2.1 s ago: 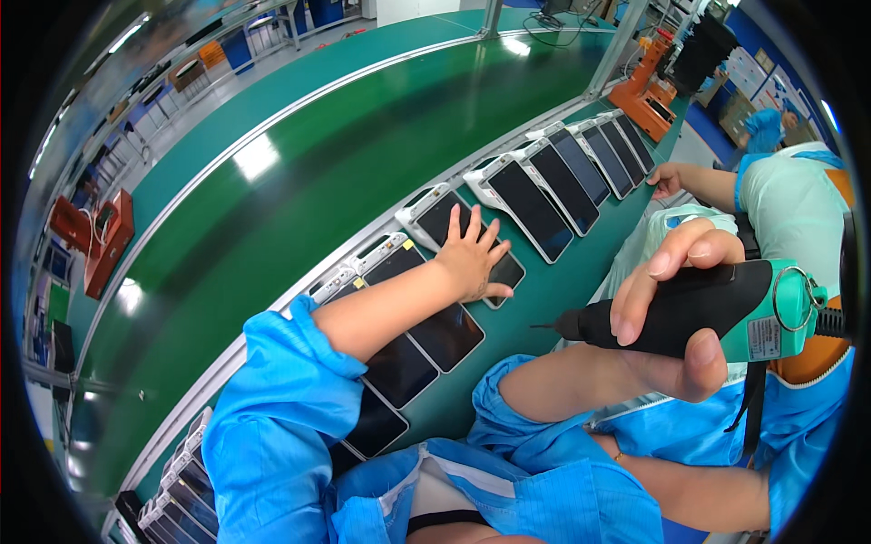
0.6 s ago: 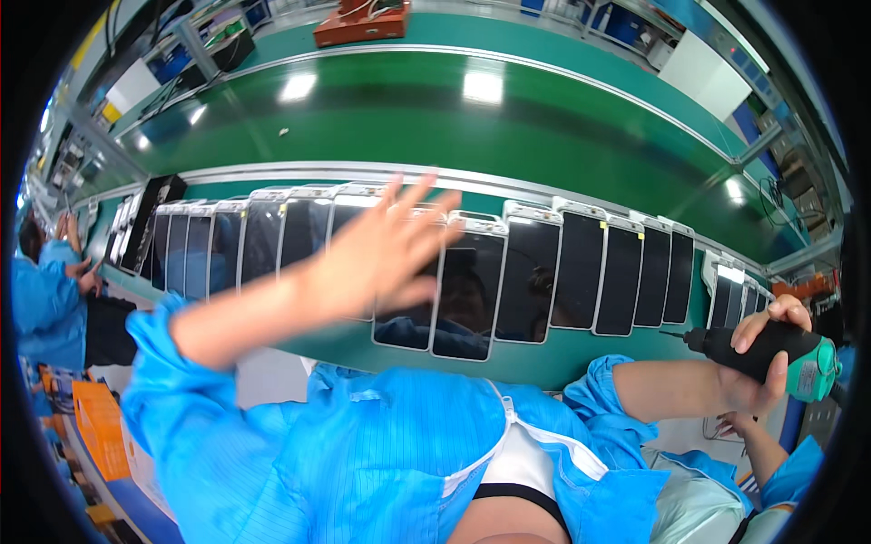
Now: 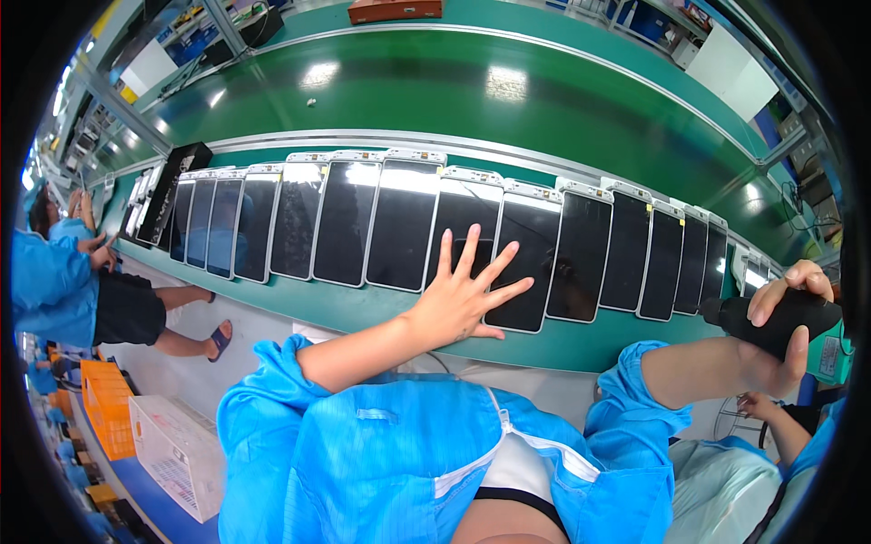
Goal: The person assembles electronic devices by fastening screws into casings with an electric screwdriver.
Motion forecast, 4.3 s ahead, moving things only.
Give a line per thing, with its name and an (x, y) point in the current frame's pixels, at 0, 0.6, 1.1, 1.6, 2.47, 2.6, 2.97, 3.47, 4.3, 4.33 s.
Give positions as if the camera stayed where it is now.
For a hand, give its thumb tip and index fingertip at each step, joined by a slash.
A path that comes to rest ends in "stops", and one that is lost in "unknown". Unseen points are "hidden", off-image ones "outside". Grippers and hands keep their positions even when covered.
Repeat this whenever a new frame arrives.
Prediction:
green and black electric screwdriver: (783, 324) (785, 341) (762, 296) (746, 291) (488, 219) (448, 203) (437, 198) (426, 219) (560, 254) (563, 247)
white handheld terminal: (200, 222) (200, 222) (200, 222) (200, 222) (203, 223) (204, 221) (205, 216) (213, 211) (215, 188) (215, 188)
white handheld terminal: (223, 224) (223, 224) (223, 224) (223, 224) (220, 223) (220, 222) (219, 218) (226, 212) (231, 187) (231, 187)
white handheld terminal: (256, 224) (256, 224) (256, 224) (256, 224) (251, 229) (251, 229) (249, 228) (254, 222) (259, 193) (259, 193)
white handheld terminal: (297, 218) (297, 218) (309, 202) (307, 193) stops
white handheld terminal: (344, 220) (344, 220) (362, 193) stops
white handheld terminal: (403, 222) (403, 222) (413, 211) (408, 195) stops
white handheld terminal: (464, 234) (466, 210) (470, 216) stops
white handheld terminal: (524, 256) (526, 228) stops
left hand: (500, 341)/(532, 283) (507, 305)/(535, 251) (396, 277)/(406, 217) (314, 294)/(300, 243) (248, 289)/(247, 235) unknown
right hand: (796, 343)/(812, 269) (782, 352)/(802, 280) (782, 310)/(788, 245) (772, 303)/(774, 237) (490, 214)/(502, 137) (451, 199)/(462, 124) (440, 196)/(438, 112) (421, 200)/(444, 137) (552, 251)/(564, 181) (557, 249)/(568, 182)

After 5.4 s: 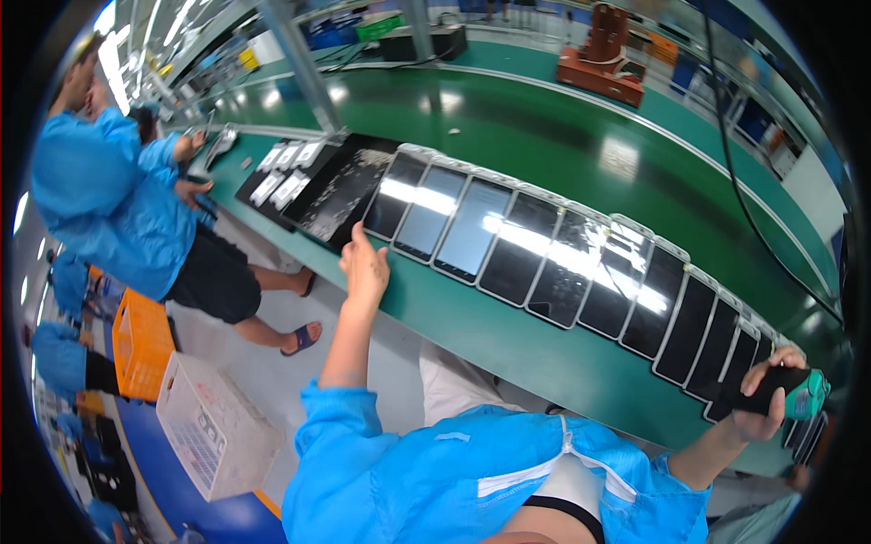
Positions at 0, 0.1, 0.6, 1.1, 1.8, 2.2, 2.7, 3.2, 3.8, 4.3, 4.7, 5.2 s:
green and black electric screwdriver: (778, 390) (773, 391) (774, 412) (775, 410) (771, 395) (774, 389) (778, 410) (787, 413) hidden hidden hidden (804, 358)
left hand: (384, 249)/(361, 221) (431, 263)/(410, 220) (532, 327)/(558, 272) (457, 308)/(459, 263) (436, 279)/(448, 214) (444, 266)/(452, 201) (409, 233)/(396, 184) (397, 185)/(377, 149) (712, 446)/(744, 426) (723, 409)/(749, 386) (748, 426)/(774, 396) (780, 402)/(776, 355)
right hand: (777, 394)/(786, 353) (777, 395)/(784, 353) (779, 417)/(789, 378) (776, 416)/(789, 376) (772, 399)/(783, 361) (772, 394)/(783, 353) (779, 412)/(790, 374) (783, 421)/(798, 384) unknown

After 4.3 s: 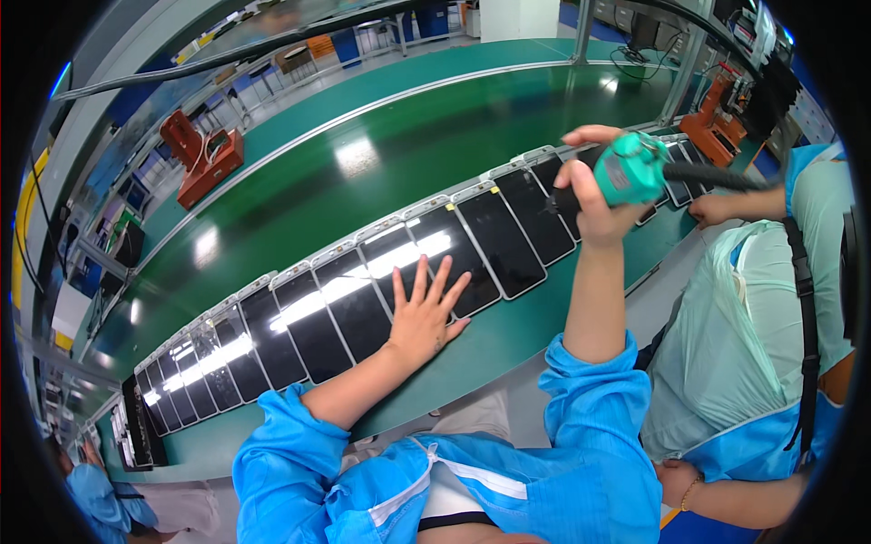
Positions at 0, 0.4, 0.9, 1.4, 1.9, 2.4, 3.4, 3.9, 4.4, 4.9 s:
green and black electric screwdriver: (610, 178) (634, 167) (345, 252) (190, 461) (176, 506) (146, 508) (125, 461) (124, 433) (155, 364) (153, 366)
white handheld terminal: (632, 179) (632, 179) (632, 179) (622, 186) (619, 187) (608, 169) (224, 441) (235, 444) stops
left hand: (466, 321)/(466, 276) (537, 290)/(532, 235) (377, 327)/(364, 269) (211, 465)/(193, 438) (190, 506)/(174, 483) (157, 505)/(146, 486) (139, 472)/(129, 457) (158, 464)/(132, 442) (372, 479)/(375, 475) (313, 471)/(315, 469)
right hand: (573, 161)/(591, 136) (606, 171)/(604, 136) (347, 312)/(329, 213) (615, 178)/(657, 168) (610, 205)/(638, 204) (612, 204)/(627, 197) (241, 459)/(207, 410) (108, 426)/(97, 404) (120, 372)/(109, 325) (113, 385)/(109, 332)

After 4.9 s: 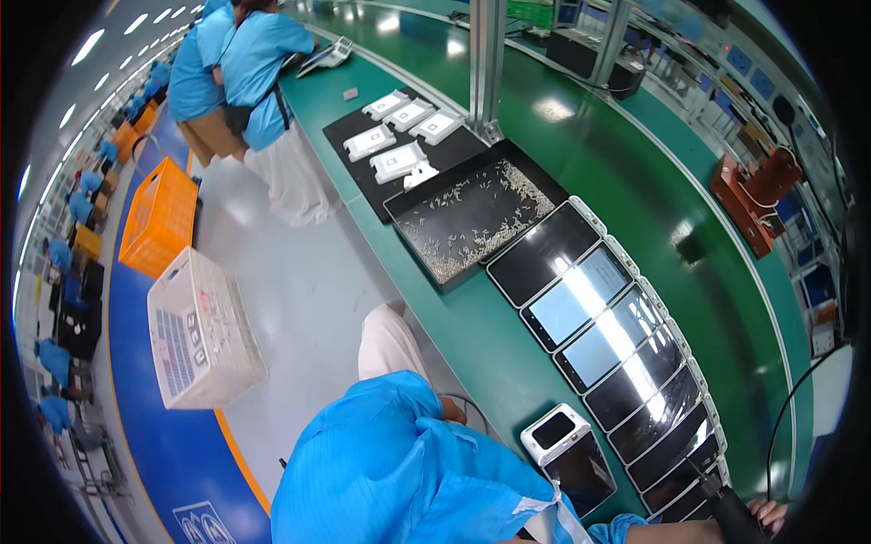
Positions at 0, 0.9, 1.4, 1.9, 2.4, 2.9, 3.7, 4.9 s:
green and black electric screwdriver: (735, 517) outside (723, 542) (731, 535) (700, 543) (701, 540) (704, 539) (711, 480)
small silver screw: hidden hidden hidden hidden (593, 473) (597, 475) (632, 484) hidden
left hand: (467, 417)/(464, 410) (451, 224)/(453, 216) (442, 231)/(439, 225) (521, 304)/(515, 293) (586, 470)/(599, 460) (589, 471)/(599, 464) (587, 450)/(599, 442) (615, 471)/(627, 458)

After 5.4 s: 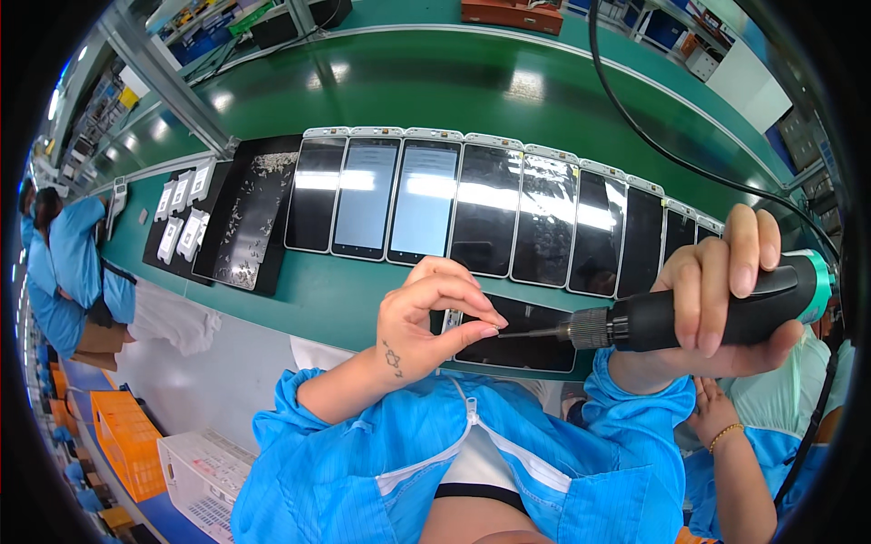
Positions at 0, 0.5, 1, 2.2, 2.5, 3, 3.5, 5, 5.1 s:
green and black electric screwdriver: (708, 307) (707, 300) (699, 316) (686, 307) (637, 312) (388, 303) (367, 301) (431, 244) (444, 243)
white handheld terminal: (509, 335) (509, 335) (509, 335) (507, 329) (432, 312) (387, 303) hidden (375, 320) (370, 319)
small silver screw: (501, 335) (501, 326) (506, 310) (509, 295) (446, 306) (313, 309) hidden (333, 273) (337, 272)
left hand: (485, 334)/(485, 307) (487, 329)/(484, 303) (491, 316)/(498, 302) (456, 367)/(472, 283) (389, 350)/(382, 259) (365, 358)/(341, 279) unknown
right hand: (785, 347)/(765, 264) (783, 336)/(755, 253) (753, 381)/(737, 268) (761, 383)/(758, 263) (725, 391)/(721, 250) (387, 400)/(398, 239) (363, 379)/(363, 250) (498, 355)/(454, 184) (515, 343)/(474, 174)

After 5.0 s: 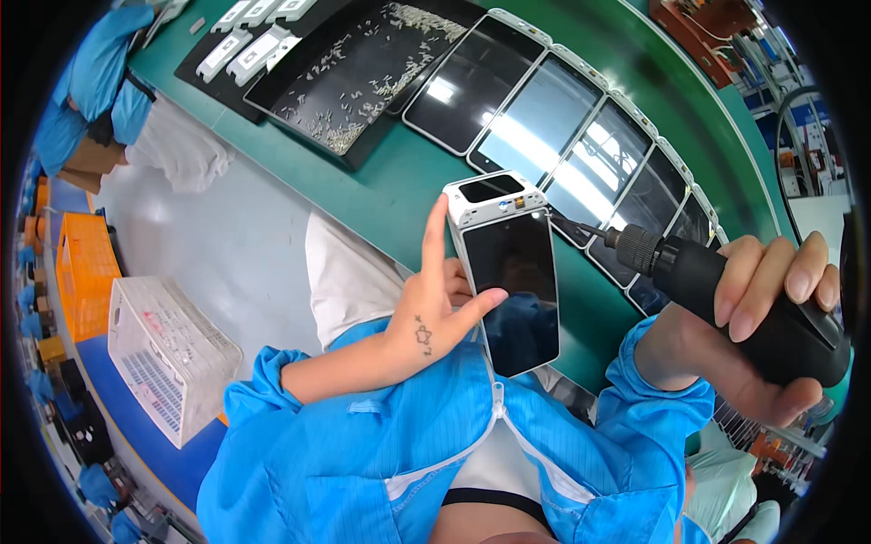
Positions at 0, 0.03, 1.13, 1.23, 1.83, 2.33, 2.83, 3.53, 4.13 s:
green and black electric screwdriver: (742, 302) (745, 305) (746, 345) (751, 348) (769, 363) (765, 285) (776, 313) (820, 364) (826, 376)
white handheld terminal: (506, 275) (506, 274) (529, 298) (528, 298) (553, 300) (528, 261) (526, 278) (696, 434) (696, 434)
left hand: (498, 305)/(439, 210) (494, 299)/(434, 208) (490, 301)/(498, 228) (485, 309)/(490, 237) (510, 331)/(430, 248) (449, 291)/(477, 151) (464, 286)/(525, 184) (395, 134)/(487, 32) (409, 147)/(394, 106)
right hand: (773, 443)/(813, 305) (781, 436)/(815, 304) (773, 446)/(806, 347) (783, 441)/(810, 349) (799, 441)/(827, 358) (831, 379)/(841, 247) (820, 412)/(838, 299) (833, 368)/(834, 336) unknown

